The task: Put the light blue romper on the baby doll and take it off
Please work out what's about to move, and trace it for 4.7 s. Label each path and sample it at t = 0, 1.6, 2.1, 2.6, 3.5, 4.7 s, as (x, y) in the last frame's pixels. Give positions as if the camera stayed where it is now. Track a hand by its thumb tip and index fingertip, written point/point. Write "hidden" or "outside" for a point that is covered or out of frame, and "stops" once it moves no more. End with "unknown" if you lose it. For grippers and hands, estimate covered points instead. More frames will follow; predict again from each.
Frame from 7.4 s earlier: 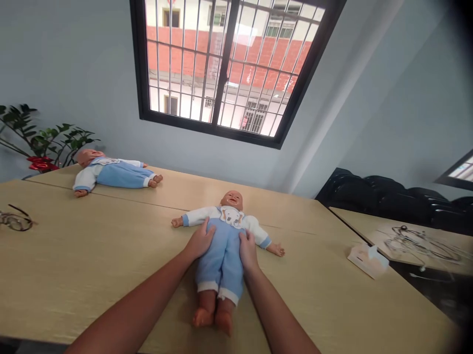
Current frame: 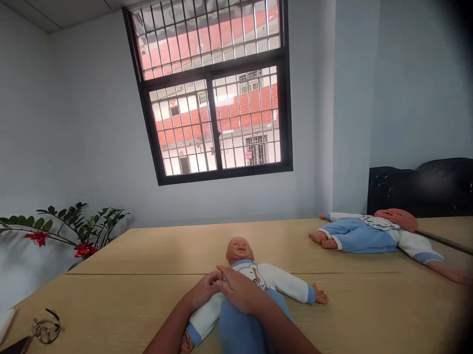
baby doll in white top and leggings: (246, 298) (262, 317) (265, 321) (258, 319) (260, 337) (259, 337)
light blue romper: (248, 323) (270, 343) (272, 350) (266, 348) outside outside
left hand: (225, 282)/(225, 284) (228, 323)/(238, 326) outside/(258, 352) outside (236, 335)/(241, 333) (266, 297)/(273, 296)
right hand: (219, 285)/(213, 277) (242, 271)/(241, 277) unknown

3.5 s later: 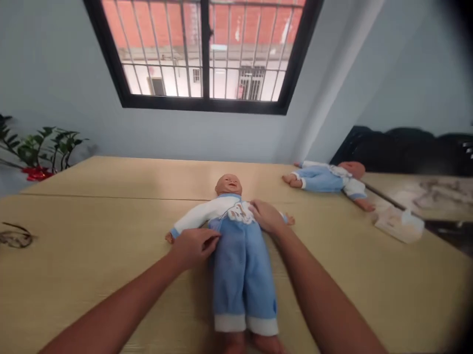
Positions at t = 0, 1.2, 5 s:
baby doll in white top and leggings: (236, 236) (236, 236) (226, 215)
light blue romper: (242, 261) (232, 264) (265, 200)
left hand: (219, 235)/(223, 234) (246, 213)/(251, 212) (235, 245)/(243, 238)
right hand: (252, 201)/(250, 201) (251, 211)/(251, 214) unknown

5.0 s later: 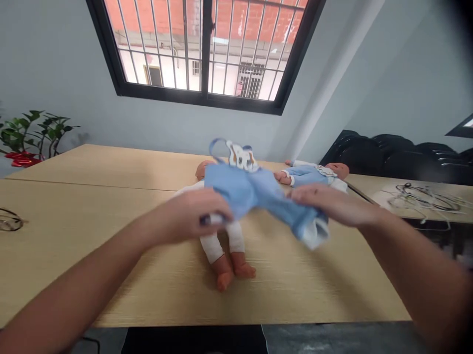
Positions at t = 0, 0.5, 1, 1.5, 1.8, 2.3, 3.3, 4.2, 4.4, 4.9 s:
baby doll in white top and leggings: (217, 208) (217, 208) (217, 208) (217, 208) (217, 208) (217, 208) (217, 208) (217, 208) (217, 208) (208, 200)
light blue romper: (251, 192) (236, 249) (234, 249) (230, 259) (227, 259) (222, 246) (234, 246) (241, 273) (245, 288) (245, 292)
left hand: (222, 229)/(230, 224) (234, 226)/(236, 203) (227, 219)/(226, 214) (225, 238)/(227, 227) (224, 224)/(215, 226) (216, 207)/(216, 218) (225, 238)/(225, 238) unknown

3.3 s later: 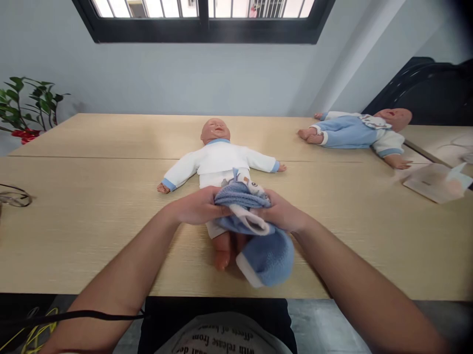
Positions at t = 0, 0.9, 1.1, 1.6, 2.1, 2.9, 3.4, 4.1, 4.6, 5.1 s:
baby doll in white top and leggings: (222, 171) (222, 171) (222, 171) (219, 168) (218, 158) (223, 159) (223, 159) (217, 165) (218, 168) (225, 165)
light blue romper: (253, 224) (263, 257) (268, 270) (266, 273) (254, 249) (229, 230) (231, 230) (223, 188) (219, 194) (231, 208)
right hand: (248, 212)/(237, 202) (233, 203)/(231, 231) (208, 221)/(234, 233) (201, 200)/(213, 203) (225, 176)/(222, 179) (215, 188)/(210, 189) (234, 172)/(210, 194) (237, 143)/(238, 148) (247, 172)/(239, 165) (243, 203)/(240, 186)

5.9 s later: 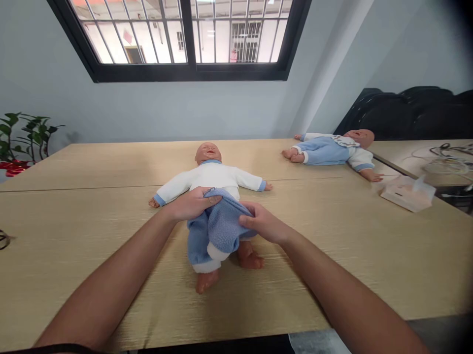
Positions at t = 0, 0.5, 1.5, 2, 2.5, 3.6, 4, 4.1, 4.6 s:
light blue romper: (220, 224) (227, 227) (229, 229) (228, 224) (244, 248) (243, 231) (241, 223) (241, 222) (240, 211)
left hand: (227, 196)/(228, 202) (227, 210)/(228, 212) unknown
right hand: (237, 218)/(228, 214) (242, 208)/(228, 207) (239, 226)/(232, 214) (245, 217)/(247, 227) unknown

